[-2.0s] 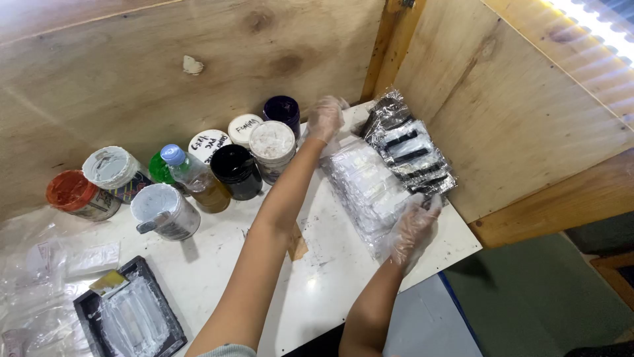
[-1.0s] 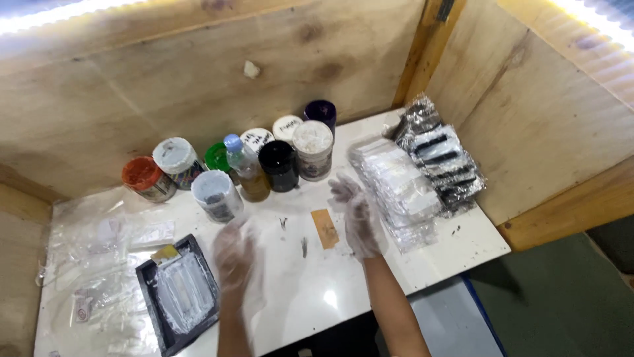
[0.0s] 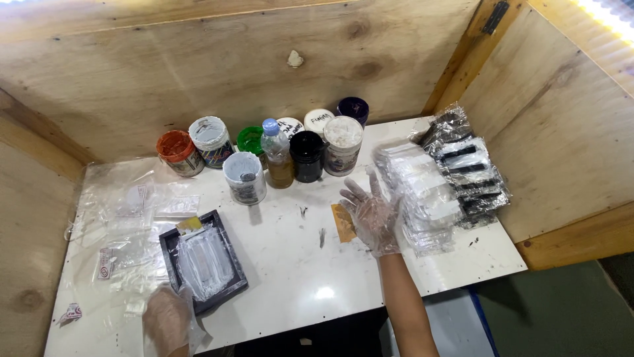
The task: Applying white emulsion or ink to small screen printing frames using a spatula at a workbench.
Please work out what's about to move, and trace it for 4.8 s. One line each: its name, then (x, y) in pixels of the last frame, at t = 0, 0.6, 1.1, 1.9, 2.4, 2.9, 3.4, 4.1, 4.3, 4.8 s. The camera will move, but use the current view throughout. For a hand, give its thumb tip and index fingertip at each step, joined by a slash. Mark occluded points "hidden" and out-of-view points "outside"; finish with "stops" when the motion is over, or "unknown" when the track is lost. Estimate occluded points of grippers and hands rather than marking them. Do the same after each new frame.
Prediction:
small black screen printing frame: (203, 263) (319, 244) (354, 217) (378, 212) stops
small yellow squeegee: (189, 225) (314, 205) (346, 182) (366, 179) stops
strip of clear plastic bags: hidden hidden hidden hidden hidden hidden hidden (158, 258) (152, 249) (234, 225)
left hand: (191, 283)/(182, 292) (297, 261)/(288, 251) (345, 240)/(326, 218) (313, 226)/(292, 192) (288, 231)/(248, 207) (298, 234)/(245, 205) (255, 221)/(262, 200) (140, 253)/(129, 263) (136, 244)/(132, 246) (229, 217)/(231, 221)
right hand: (401, 195)/(370, 171) (407, 192)/(379, 171) (435, 198)/(410, 170) (308, 253)/(299, 207) (287, 254)/(287, 226) (287, 262)/(287, 229) (276, 271)/(274, 226) (293, 243)/(296, 214) (295, 241)/(298, 213) (293, 258)/(298, 208)

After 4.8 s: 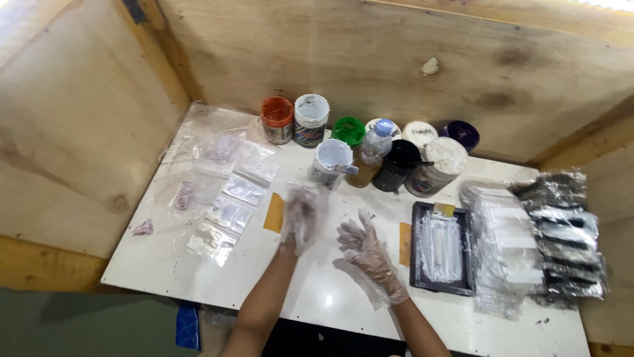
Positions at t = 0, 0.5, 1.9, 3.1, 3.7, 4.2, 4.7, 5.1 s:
strip of clear plastic bags: (305, 206) (364, 206) (346, 213) (329, 233) stops
left hand: (303, 197)/(303, 200) (331, 195)/(332, 198) (315, 200)/(289, 183) (273, 226)/(261, 210) (347, 255)/(344, 232) (381, 270)/(379, 238) (395, 288)/(397, 248) (413, 282)/(412, 248)
right hand: (343, 257)/(364, 211) (372, 222)/(379, 208) (376, 222)/(394, 206) (378, 247)/(384, 224) (411, 222)/(436, 200) (430, 220)/(461, 213) (445, 218)/(456, 220) (447, 229)/(459, 238)

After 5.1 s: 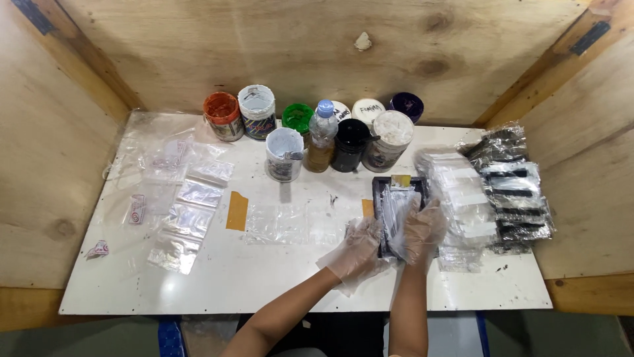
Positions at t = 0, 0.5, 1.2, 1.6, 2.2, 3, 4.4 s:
small black screen printing frame: (401, 217) (401, 217) (359, 226) stops
small yellow squeegee: (400, 181) (402, 182) (355, 188) (348, 190) (350, 189) (356, 190) (361, 227)
left hand: (388, 257)/(384, 225) (382, 252)/(379, 230) (350, 277)/(341, 234) (339, 280)/(330, 237) (341, 275)/(329, 234) (336, 258)/(335, 215) (335, 257)/(332, 216)
right hand: (411, 201)/(424, 208) (428, 200)/(439, 210) (394, 198)/(390, 198) (384, 199)/(378, 198) (392, 196)/(389, 192) (365, 180)/(372, 173) (370, 230)/(374, 232)

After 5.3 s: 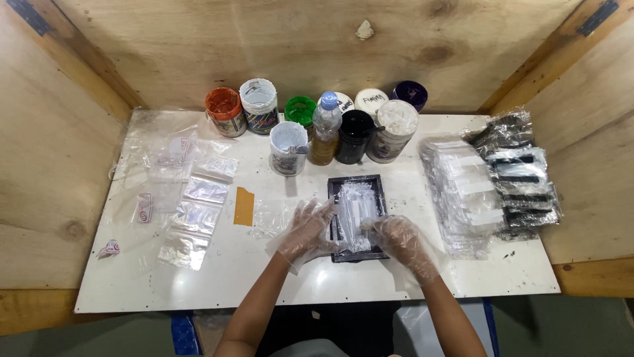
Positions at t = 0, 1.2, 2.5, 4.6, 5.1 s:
small black screen printing frame: (359, 218) (359, 218) (398, 211) (331, 218) (331, 218)
small yellow squeegee: (367, 227) (352, 180) (405, 171) (328, 195) (333, 234)
left hand: (339, 252)/(333, 213) (339, 244)/(335, 210) (331, 227)/(330, 207) (284, 214)/(297, 199) (264, 207)/(292, 197)
right hand: (370, 234)/(375, 231) (386, 201)/(394, 210) (421, 220)/(423, 225) (338, 198)/(337, 195) (350, 230)/(348, 224)

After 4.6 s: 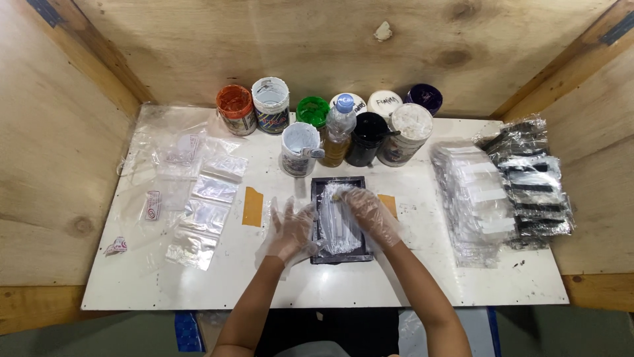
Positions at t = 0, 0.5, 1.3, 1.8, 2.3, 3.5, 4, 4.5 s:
small yellow squeegee: (339, 196) (341, 235) (343, 212) (344, 245) (341, 201) (348, 243) (344, 204) (343, 231)
left hand: (295, 215)/(309, 201) (274, 207)/(303, 197) (304, 237)/(320, 212) (311, 233)/(315, 208) (323, 242)/(313, 219) (319, 231)/(319, 213) (316, 227)/(323, 210) (323, 247)/(307, 229)
right hand: (348, 200)/(348, 197) (358, 232)/(357, 226) (357, 214)/(358, 218) (363, 241)/(346, 240) (350, 203)/(345, 204) (355, 243)/(363, 245) (353, 213)/(353, 207) (358, 226)/(344, 222)

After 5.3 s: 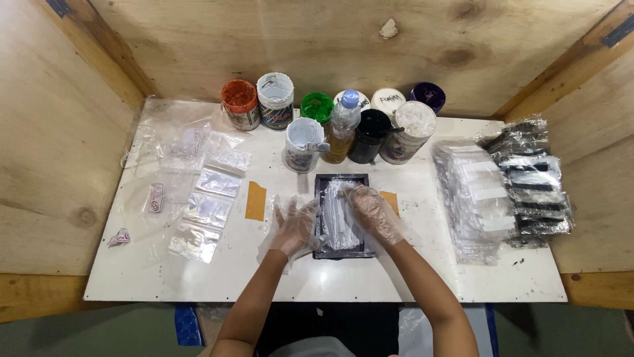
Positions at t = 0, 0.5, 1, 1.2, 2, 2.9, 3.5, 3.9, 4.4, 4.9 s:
small yellow squeegee: (346, 191) (344, 221) (351, 244) (354, 240) (334, 211) (345, 179) (343, 177) (345, 179) (344, 179) (337, 169)
left hand: (320, 239)/(317, 211) (321, 229)/(321, 210) (325, 241)/(318, 209) (304, 229)/(303, 211) (321, 228)/(318, 211) (312, 230)/(312, 206) (322, 239)/(310, 208) (325, 245)/(311, 211) (324, 249)/(312, 239) (324, 232)/(319, 231)
right hand: (346, 194)/(347, 197) (353, 221)/(355, 226) (368, 234)/(351, 232) (375, 227)/(353, 227) (343, 213)/(346, 213) (343, 184)/(351, 178) (379, 172)/(370, 170) (386, 203)/(376, 212) (381, 217)/(376, 212) (371, 220)/(375, 206)

